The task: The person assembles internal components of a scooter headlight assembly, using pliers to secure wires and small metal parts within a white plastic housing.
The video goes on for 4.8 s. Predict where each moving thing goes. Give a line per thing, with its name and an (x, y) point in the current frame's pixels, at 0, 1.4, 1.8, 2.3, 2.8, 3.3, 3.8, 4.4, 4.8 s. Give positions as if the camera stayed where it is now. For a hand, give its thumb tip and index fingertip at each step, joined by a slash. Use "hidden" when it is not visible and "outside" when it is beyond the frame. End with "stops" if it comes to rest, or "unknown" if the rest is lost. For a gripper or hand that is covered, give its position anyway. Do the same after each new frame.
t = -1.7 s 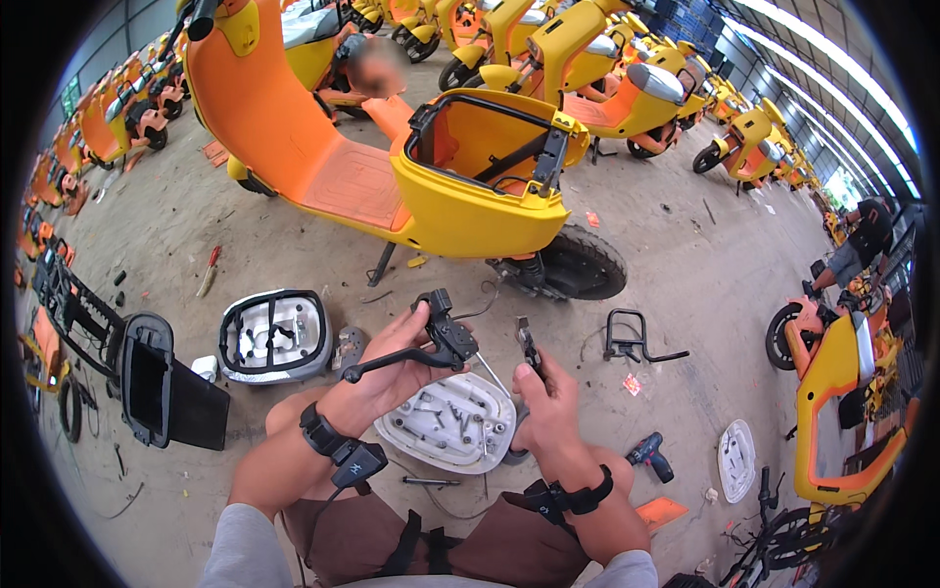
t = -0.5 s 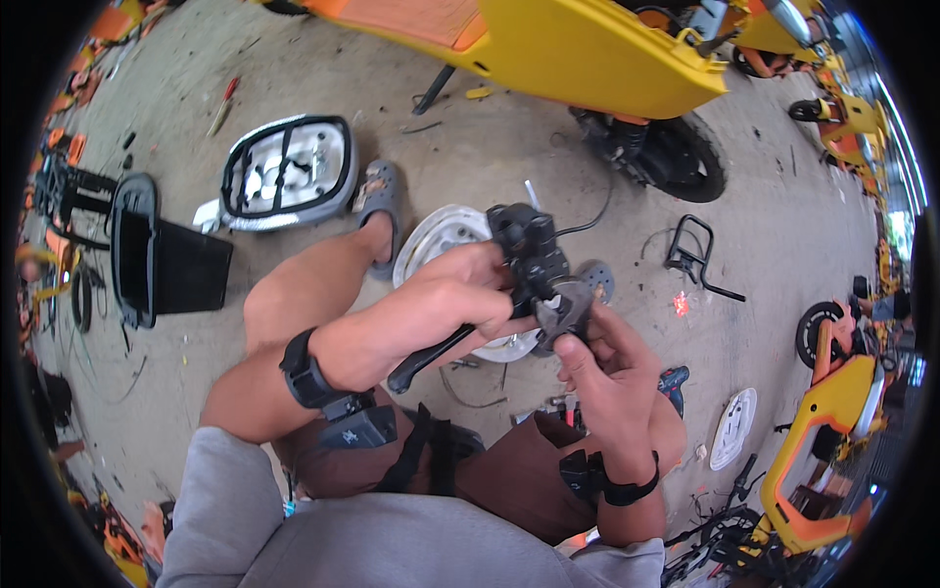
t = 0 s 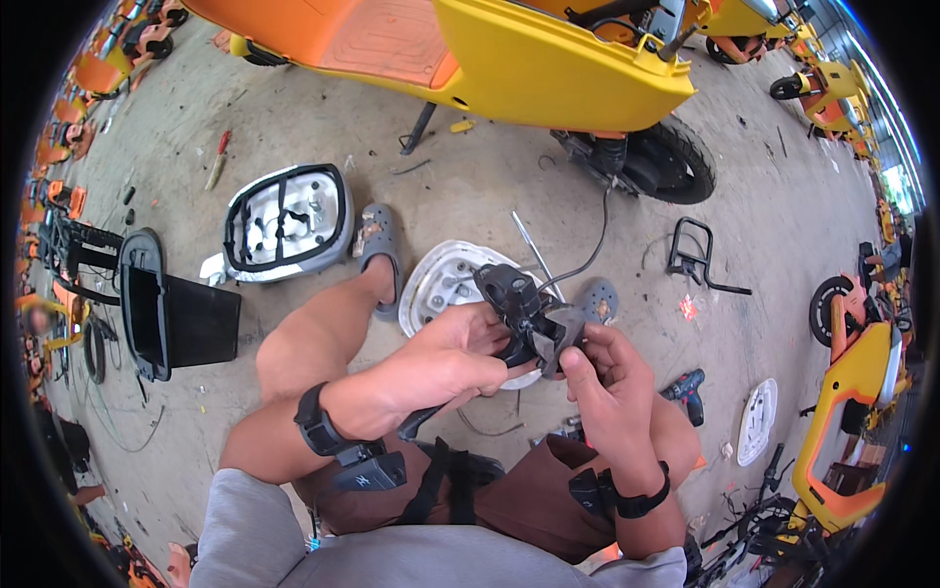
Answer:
black brake lever assembly with cable: (520, 313) (520, 309) (525, 297) (528, 294) (538, 297) (535, 296) (536, 298) (531, 300) (494, 299)
adjustable wrench with black handle: (566, 345) (556, 351) (575, 337) (581, 338) (574, 335) (571, 338) (568, 338) (558, 339) (531, 339)
left hand: (504, 378)/(550, 320) (521, 369)/(541, 317) (519, 350)/(535, 306) (527, 338)/(517, 308) (529, 344)/(528, 318) (525, 345)/(527, 315) (528, 353)/(528, 329) (525, 353)/(526, 327) (496, 353)/(493, 331)
right hand: (565, 353)/(569, 332) (556, 350)/(566, 306) (578, 342)/(584, 306) (581, 346)/(591, 310) (574, 346)/(586, 313) (577, 343)/(583, 316) (572, 348)/(575, 320) (555, 351)/(554, 345) (536, 353)/(538, 362)

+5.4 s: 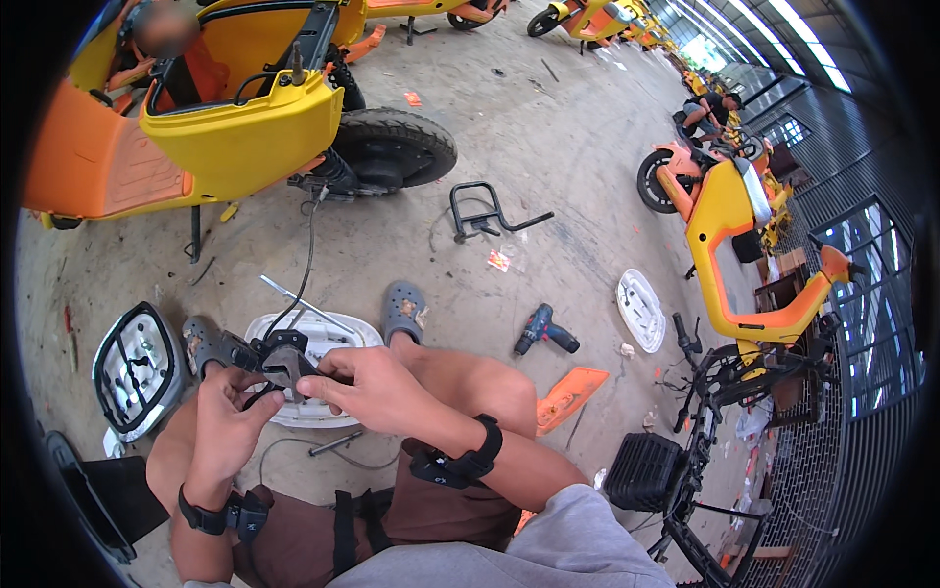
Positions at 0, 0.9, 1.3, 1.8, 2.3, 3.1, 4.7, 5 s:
black brake lever assembly with cable: (258, 357) (258, 354) (257, 347) (279, 353) (271, 347) (271, 351) (256, 358) (260, 364)
adjustable wrench with black handle: (301, 376) (297, 373) (300, 364) (322, 368) (318, 365) (315, 366) (295, 370) (300, 374)
left hand: (279, 400)/(267, 384) (278, 399)/(267, 377) (285, 394)/(278, 363) (296, 406)/(294, 369) (293, 396)/(287, 359) (285, 406)/(279, 361) (268, 412)/(269, 376) (268, 419)/(269, 380)
right hand: (303, 384)/(324, 392) (300, 376)/(318, 392) (308, 372)/(321, 383) (322, 377)/(337, 380) (320, 371)/(328, 392) (321, 371)/(327, 382) (305, 376)/(306, 383) (309, 377)/(316, 381)

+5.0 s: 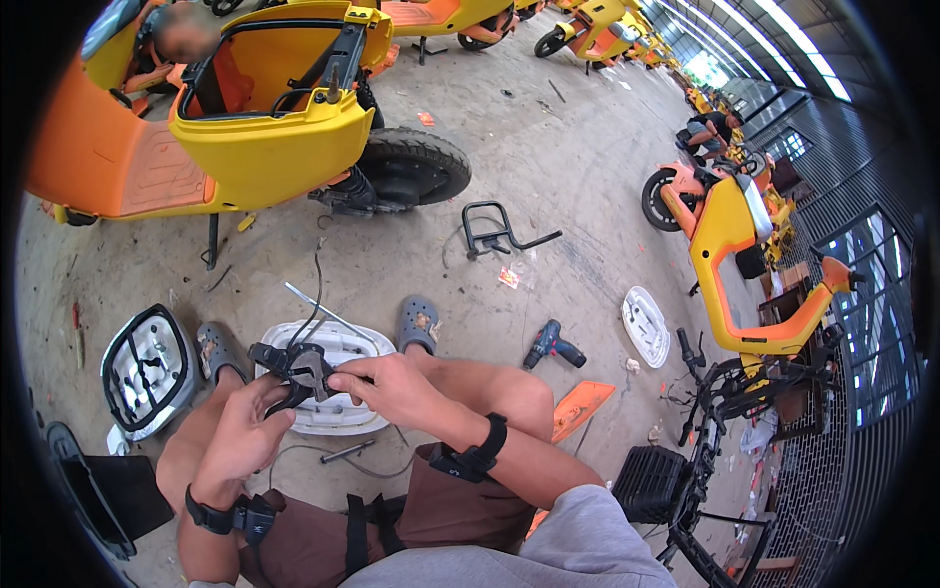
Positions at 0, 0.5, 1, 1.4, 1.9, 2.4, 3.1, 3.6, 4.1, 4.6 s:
black brake lever assembly with cable: (285, 366) (288, 382) (296, 398) (292, 395) (305, 398) (320, 399) (269, 350) (318, 345) (329, 367) (317, 368)
adjustable wrench with black handle: (323, 378) (329, 386) (337, 393) (337, 389) (360, 387) (362, 404) (366, 337) (381, 344) (384, 338) (340, 348)
left hand: (291, 419)/(293, 383) (292, 428)/(290, 394) (290, 441)/(292, 417) (288, 440)/(288, 413) (297, 438)/(300, 413) (304, 440)/(303, 409) (261, 375)/(280, 365) (321, 393)/(330, 378) (322, 403)/(318, 418) (305, 408)/(299, 416)
right hand: (333, 380)/(338, 385) (340, 389)/(344, 383) (344, 401)/(349, 389) (337, 399)/(344, 383) (352, 404)/(359, 381) (360, 420)/(367, 398) (337, 345)/(334, 342) (349, 345)/(340, 329) (346, 342)/(341, 341) (310, 384)/(322, 349)

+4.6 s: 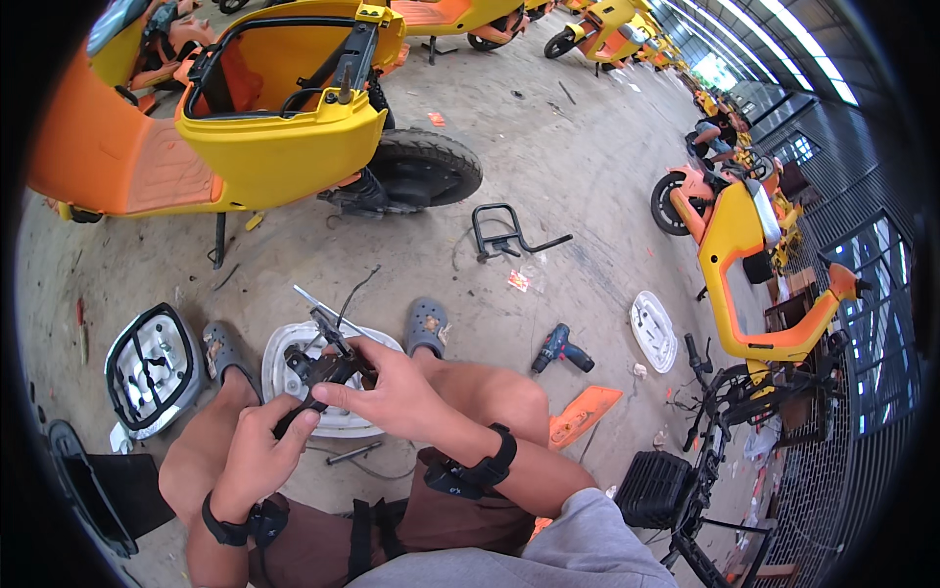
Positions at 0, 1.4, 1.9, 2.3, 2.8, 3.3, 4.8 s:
black brake lever assembly with cable: (326, 375) (328, 381) (363, 379) (360, 377) (335, 385) (341, 388) (352, 378)
adjustable wrench with black handle: (350, 354) (367, 353) (402, 376) (398, 373) (375, 363) (384, 365) (398, 367)
left hand: (313, 415)/(307, 423) (318, 418)/(309, 421) (360, 425)/(341, 421) (356, 421)/(340, 419) (335, 420)/(313, 426) (336, 422)/(315, 416) (353, 404)/(346, 388)
right hand: (319, 392)/(331, 355) (345, 354)/(332, 357) (387, 338)/(367, 361) (384, 336)/(364, 360) (349, 357)/(344, 371) (349, 376)/(352, 371) (374, 361)/(366, 361)

